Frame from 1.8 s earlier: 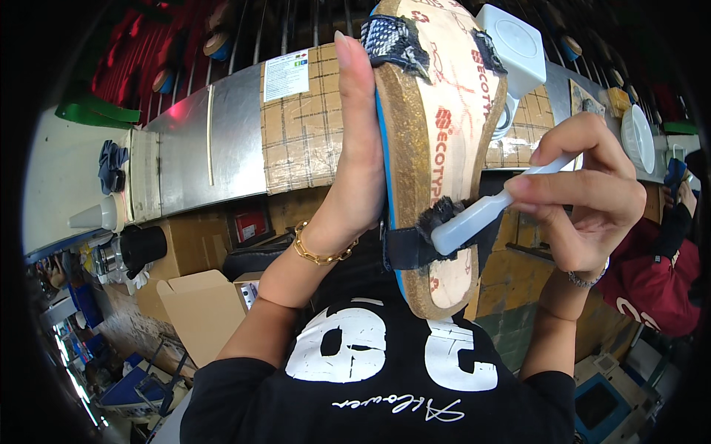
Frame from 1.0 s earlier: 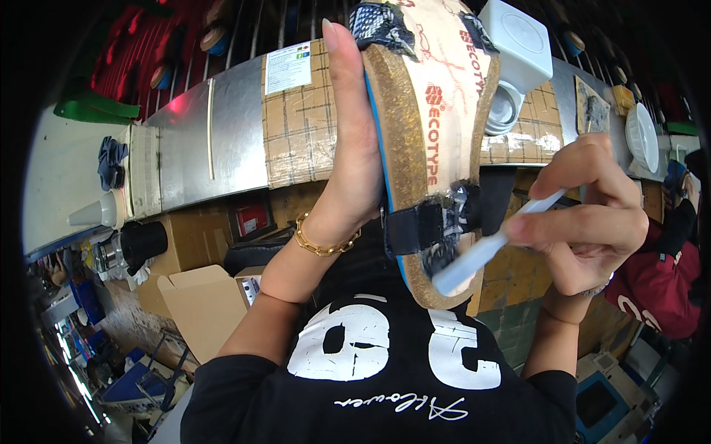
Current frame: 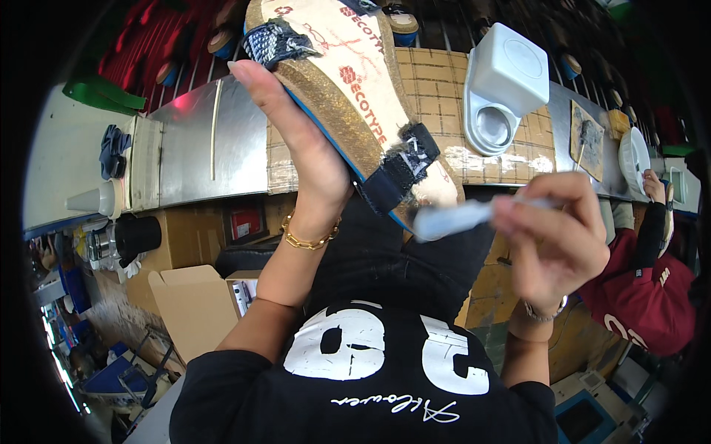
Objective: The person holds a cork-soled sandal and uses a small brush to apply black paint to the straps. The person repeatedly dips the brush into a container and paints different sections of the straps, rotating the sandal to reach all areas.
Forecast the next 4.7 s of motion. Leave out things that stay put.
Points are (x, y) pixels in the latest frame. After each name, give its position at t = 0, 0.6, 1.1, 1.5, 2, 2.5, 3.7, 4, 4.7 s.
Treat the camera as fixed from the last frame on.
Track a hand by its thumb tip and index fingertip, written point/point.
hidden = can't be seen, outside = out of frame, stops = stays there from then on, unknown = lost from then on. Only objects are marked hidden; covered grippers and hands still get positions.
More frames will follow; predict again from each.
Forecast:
small pale-blue brush with black bristles: (478, 214) (460, 270) (466, 236) (473, 257) (448, 292) (474, 156) (591, 179) (553, 164) (573, 186)
cork-soled sandal marked ECOTYPE on a blue last: (355, 111) (397, 125) (418, 150) (421, 162) (402, 146) (401, 139) (407, 134) (390, 124) (273, 15)
left hand: (229, 94)/(282, 32) (311, 30)/(415, 43) (382, 37)/(462, 68) (398, 46)/(470, 81) (359, 35)/(442, 64) (352, 36)/(435, 67) (344, 43)/(435, 63) (313, 38)/(408, 53) (244, 16)/(281, 12)
right hand: (499, 223)/(502, 198) (482, 246)/(478, 241) (483, 242)/(484, 235) (484, 242)/(485, 230) (475, 280)/(463, 275) (508, 151)/(506, 132) (597, 183)/(566, 179) (534, 164)/(557, 160) (555, 171)/(567, 163)

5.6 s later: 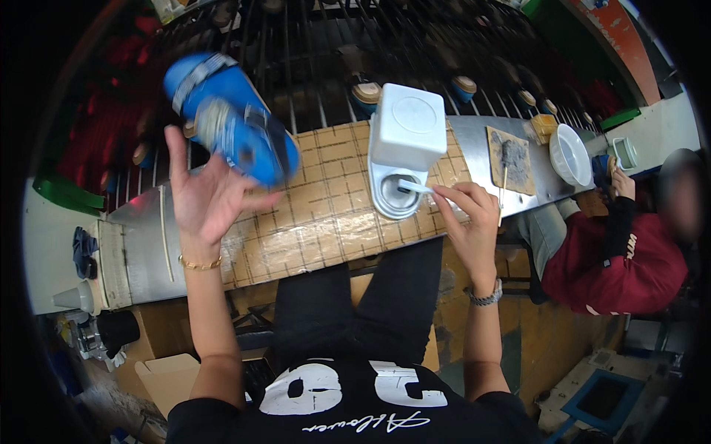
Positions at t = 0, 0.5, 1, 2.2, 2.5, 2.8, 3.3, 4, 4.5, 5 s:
small pale-blue brush with black bristles: (424, 190) (424, 200) (465, 192) (444, 246) (451, 221) (424, 258) (432, 252) (418, 330) (408, 333) (403, 227)
cork-soled sandal marked 507 on a blue last: (231, 120) (238, 248) (345, 267) (382, 273) (375, 267) (361, 252) (365, 258) (354, 272) (364, 279) (342, 249)
left hand: (187, 137)/(251, 116) (279, 259)/(232, 161) (332, 244)/(296, 205) (355, 261)/(324, 202) (355, 256)/(323, 198) (336, 235)/(296, 184) (328, 238)/(286, 188) (328, 225)/(283, 178) (348, 236)/(317, 184) (335, 201)/(266, 156)
right hand: (441, 200)/(442, 190) (438, 203)/(437, 197) (469, 206)/(477, 189) (463, 249)/(460, 226) (461, 243)/(460, 218) (440, 265)/(442, 242) (448, 254)/(450, 234) (424, 328)/(432, 319) (429, 332)/(426, 315) (423, 233)/(423, 217)

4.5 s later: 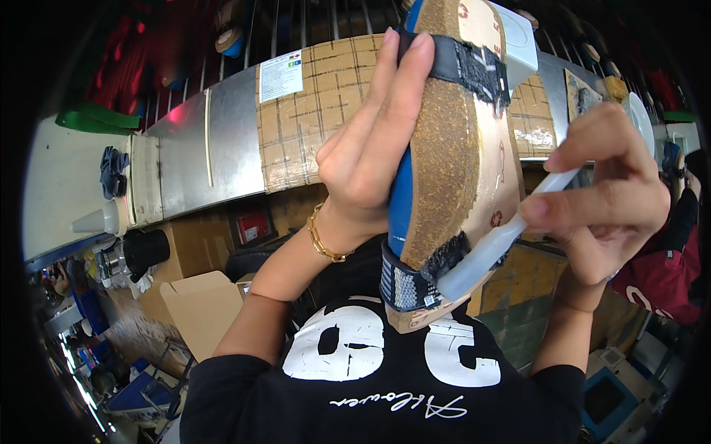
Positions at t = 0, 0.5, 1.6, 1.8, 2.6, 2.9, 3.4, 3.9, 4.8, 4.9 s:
small pale-blue brush with black bristles: (505, 235) (503, 113) (510, 203) (519, 230) (481, 228) (469, 214) (481, 232) (499, 230) (547, 107) (556, 108)
cork-soled sandal marked 507 on a blue last: (458, 161) (431, 127) (437, 122) (436, 127) (406, 98) (396, 110) (385, 135) (369, 147) (396, 149) (406, 149)
left hand: (438, 114)/(417, 37) (420, 83)/(350, 14) (402, 70)/(356, 2) (410, 81)/(346, 9) (387, 75)/(319, 13) (380, 80)/(336, 22) (398, 96)/(365, 31) (381, 117)/(366, 62) (328, 79)/(390, 84) (337, 81)/(402, 87)
right hand: (528, 239)/(532, 211) (523, 126)/(527, 105) (520, 213)/(528, 175) (530, 216)/(536, 184) (489, 224)/(496, 206) (489, 236)/(479, 227) (495, 216)/(500, 201) (512, 216)/(521, 190) (560, 122)/(563, 108) (562, 124)/(568, 108)

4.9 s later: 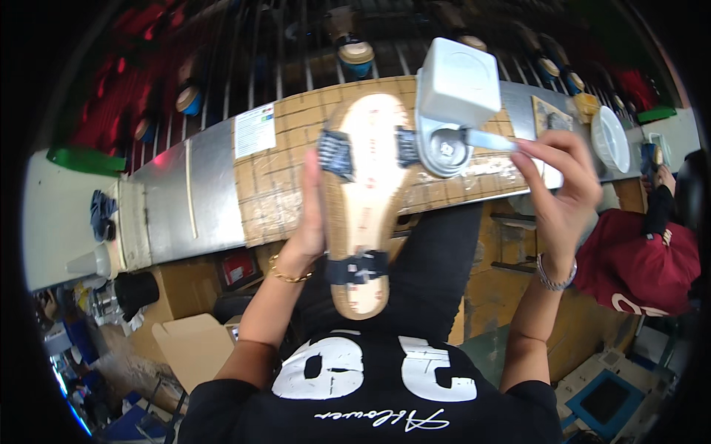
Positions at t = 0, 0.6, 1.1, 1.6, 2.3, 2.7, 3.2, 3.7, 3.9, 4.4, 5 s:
small pale-blue brush with black bristles: (505, 144) (490, 159) (487, 196) (481, 134) (459, 177) (465, 161) (456, 201) (450, 256) (448, 256) (436, 217) (445, 230)
cork-soled sandal marked 507 on a blue last: (364, 200) (417, 208) (414, 216) (406, 216) (391, 199) (399, 212) (394, 219) (384, 221) (378, 218) (351, 192) (360, 198)
left hand: (297, 145)/(361, 137) (343, 211)/(430, 192) (333, 204)/(431, 203) (291, 154)/(422, 151) (298, 152)/(411, 130) (295, 137)/(420, 119) (292, 124)/(420, 108) (245, 108)/(402, 97) (249, 104)/(399, 100) (219, 126)/(359, 78) (216, 137)/(348, 88)
right hand: (513, 159)/(517, 143) (503, 178)/(510, 151) (498, 203)/(505, 179) (490, 176)/(495, 148) (485, 212)/(495, 189) (479, 175)/(484, 149) (475, 206)/(471, 184) (477, 262)/(467, 230) (476, 265)/(468, 230) (457, 206)/(454, 186) (465, 232)/(460, 210)

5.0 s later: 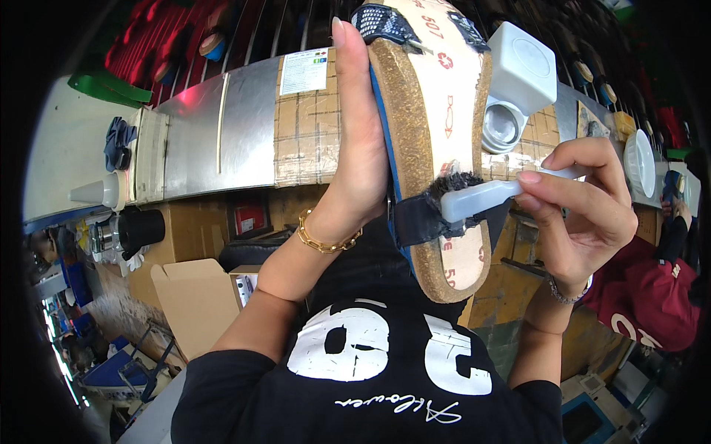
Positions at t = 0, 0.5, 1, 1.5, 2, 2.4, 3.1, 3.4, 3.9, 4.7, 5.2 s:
small pale-blue brush with black bristles: (505, 190) (508, 228) (485, 228) (469, 273) (490, 261) (491, 258) (455, 220) (490, 70) (520, 123) (536, 140) (518, 137)
cork-soled sandal marked 507 on a blue last: (433, 139) (426, 139) (373, 103) (391, 115) (426, 138) (440, 151) (418, 136) (395, 147) (265, 16) stops
cork-soled sandal marked 507 on a turquoise last: (364, 16) (364, 16) (364, 16) (364, 16) (364, 16) (364, 16) (364, 16) (364, 16) (364, 16) outside (338, 76)
left hand: (299, 41)/(433, 38) (280, 61)/(375, 22) (220, 89)/(319, 18) (262, 43)/(373, 8) (354, 25)/(446, 45) (380, 25)/(470, 58) (364, 29)/(452, 58) (337, 51)/(423, 75) (239, 16)/(275, 11) outside (370, 100)/(335, 24)
right hand: (521, 198)/(526, 171) (524, 214)/(526, 188) (501, 237)/(508, 217) (497, 251)/(495, 237) (504, 265)/(503, 250) (505, 253)/(506, 239) (492, 196)/(489, 180) (510, 100)/(512, 79) (532, 136)/(523, 127) (547, 154)/(549, 140) (532, 149)/(534, 140)

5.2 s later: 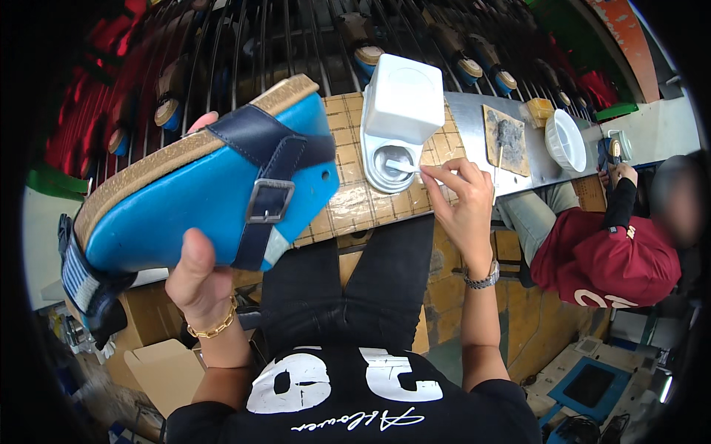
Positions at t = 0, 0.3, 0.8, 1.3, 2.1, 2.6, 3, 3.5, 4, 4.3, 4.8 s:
small pale-blue brush with black bristles: (413, 169) (418, 173) (413, 225) (434, 192) (432, 235) (424, 247) (418, 213) (421, 223) (414, 285) (402, 306) (391, 303)
cork-soled sandal marked 507 on a turquoise last: (200, 194) (223, 236) (352, 236) (364, 246) (357, 247) (336, 228) (344, 225) (344, 229) (334, 229) (332, 233) (339, 248)
left hand: (203, 238)/(202, 127) (292, 210)/(195, 150) (348, 227)/(295, 179) (337, 242)/(298, 171) (311, 236)/(277, 157) (290, 215)/(247, 145) (299, 220)/(242, 155) (311, 222)/(260, 158) (316, 205)/(261, 152) (316, 199)/(254, 152) (327, 198)/(274, 144)
right hand: (431, 177)/(431, 166) (432, 177)/(424, 177) (430, 228)/(433, 207) (451, 198)/(456, 181) (454, 238)/(450, 214) (436, 241)/(434, 216) (446, 233)/(450, 211) (435, 230)/(436, 206) (427, 283)/(426, 270) (416, 304)/(417, 297) (435, 297)/(410, 290)

